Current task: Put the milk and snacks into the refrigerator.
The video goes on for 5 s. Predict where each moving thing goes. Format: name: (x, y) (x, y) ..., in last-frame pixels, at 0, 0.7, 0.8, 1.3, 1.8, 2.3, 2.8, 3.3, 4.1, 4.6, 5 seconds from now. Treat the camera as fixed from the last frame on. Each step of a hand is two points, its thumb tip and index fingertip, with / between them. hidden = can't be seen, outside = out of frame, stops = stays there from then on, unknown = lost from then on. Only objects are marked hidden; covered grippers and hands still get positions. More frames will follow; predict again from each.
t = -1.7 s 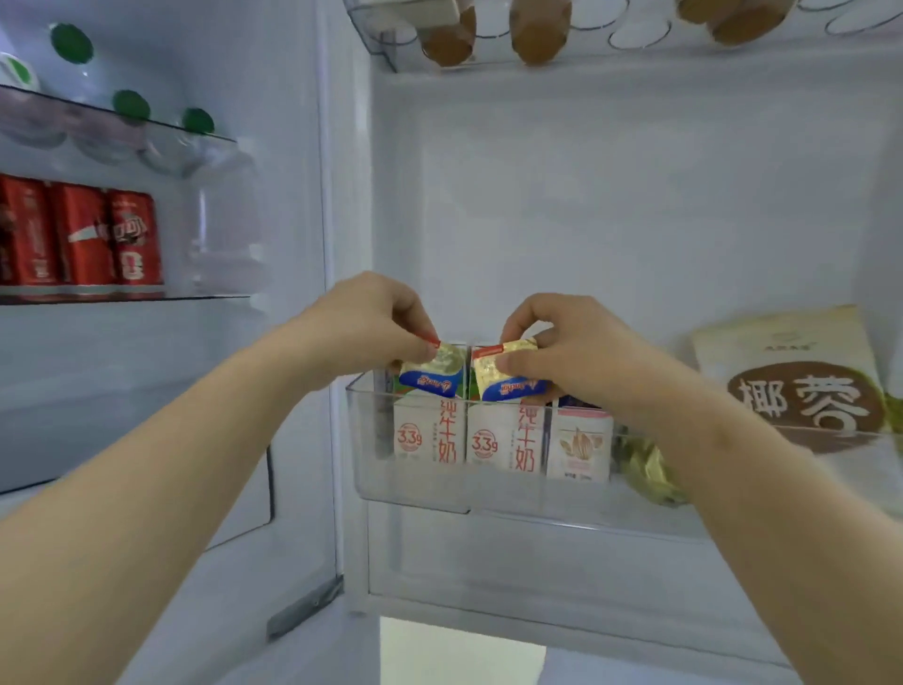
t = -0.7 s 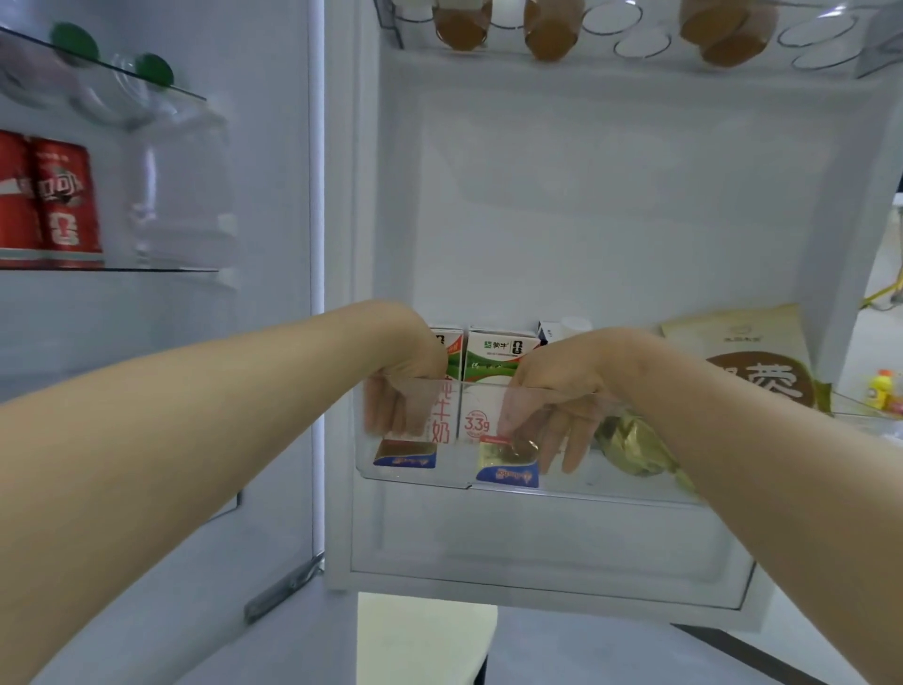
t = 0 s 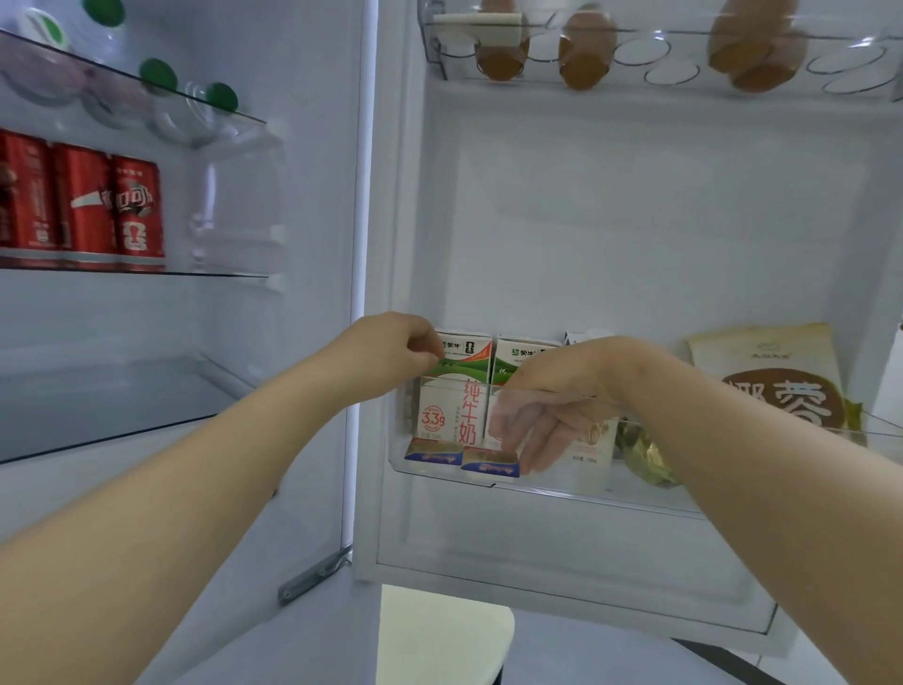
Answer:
left hand: (438, 351)/(445, 354) (440, 349)/(444, 347) (452, 340)/(456, 339) (600, 338)/(610, 330) outside unknown
right hand: (500, 427)/(495, 441) (494, 384)/(492, 394) (502, 368)/(508, 381) (647, 336)/(656, 342) outside unknown

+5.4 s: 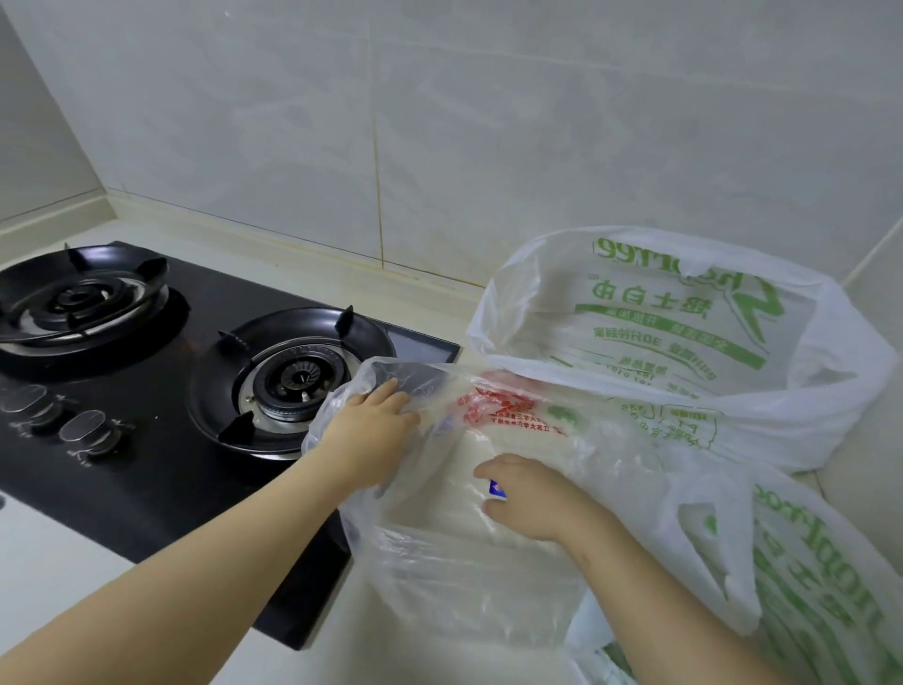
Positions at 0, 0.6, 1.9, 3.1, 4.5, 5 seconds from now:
small blue and gold butter pack: hidden (432, 409) (476, 465) (397, 407) hidden hidden
small blue and gold butter pack: (498, 489) hidden (509, 489) (473, 431) hidden hidden
clear plastic bag with red print: (473, 501) (477, 476) (486, 504) (486, 504) hidden hidden
left hand: (393, 451)/(422, 406) (410, 411)/(425, 365) (478, 476)/(489, 432) (396, 399)/(396, 381) unknown
right hand: (482, 496)/(472, 464) (484, 500)/(469, 461) (512, 509)/(497, 461) (453, 428)/(459, 400) unknown

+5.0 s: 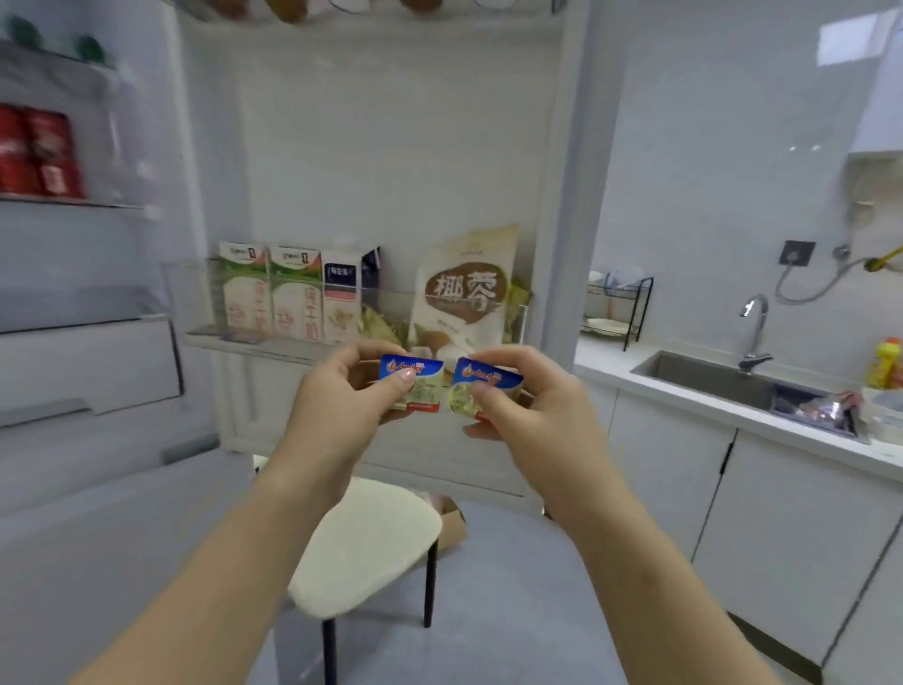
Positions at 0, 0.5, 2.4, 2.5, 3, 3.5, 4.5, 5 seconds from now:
small blue and gold butter pack: (411, 383) (304, 222) hidden hidden hidden (260, 341) stops
small blue and gold butter pack: (484, 390) (360, 231) (302, 342) stops
left hand: (410, 367)/(405, 351) (306, 210)/(292, 201) unknown
right hand: (468, 378)/(466, 358) (350, 216)/(345, 197) (322, 311)/(327, 328) (321, 308)/(324, 327) (315, 304)/(320, 336) (311, 298)/(310, 326) (403, 275)/(407, 286) (500, 294)/(496, 286)

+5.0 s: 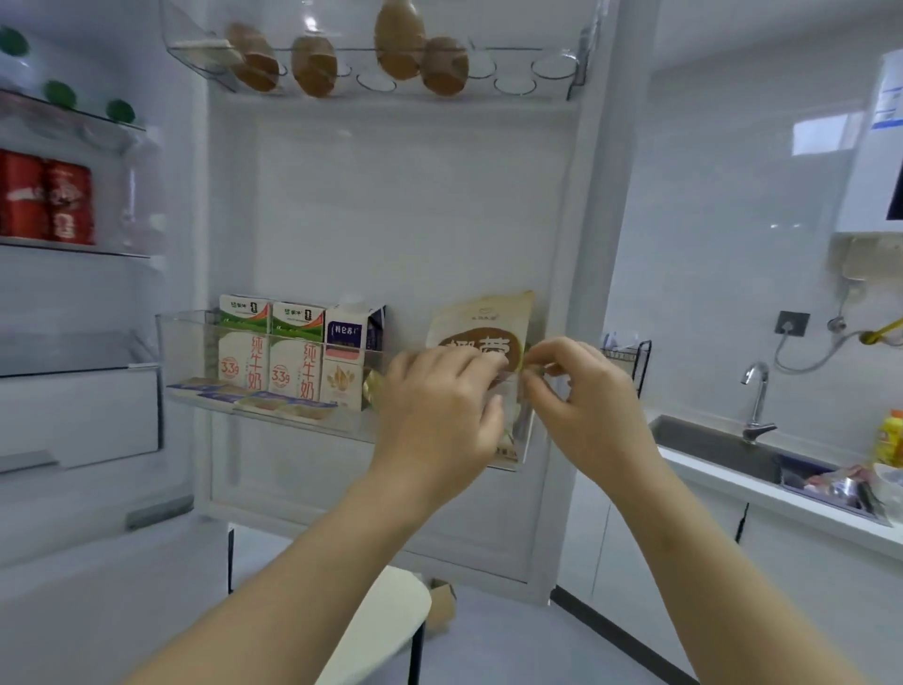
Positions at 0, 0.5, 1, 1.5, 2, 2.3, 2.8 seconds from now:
white refrigerator door: (395, 275) (395, 275) (407, 302) (103, 257) outside outside outside
left hand: (494, 399)/(496, 378) (516, 413)/(462, 404) (380, 425)/(352, 371) unknown
right hand: (523, 369)/(518, 359) (558, 409)/(554, 386) (614, 346)/(640, 292) (230, 423)/(120, 304) outside outside outside

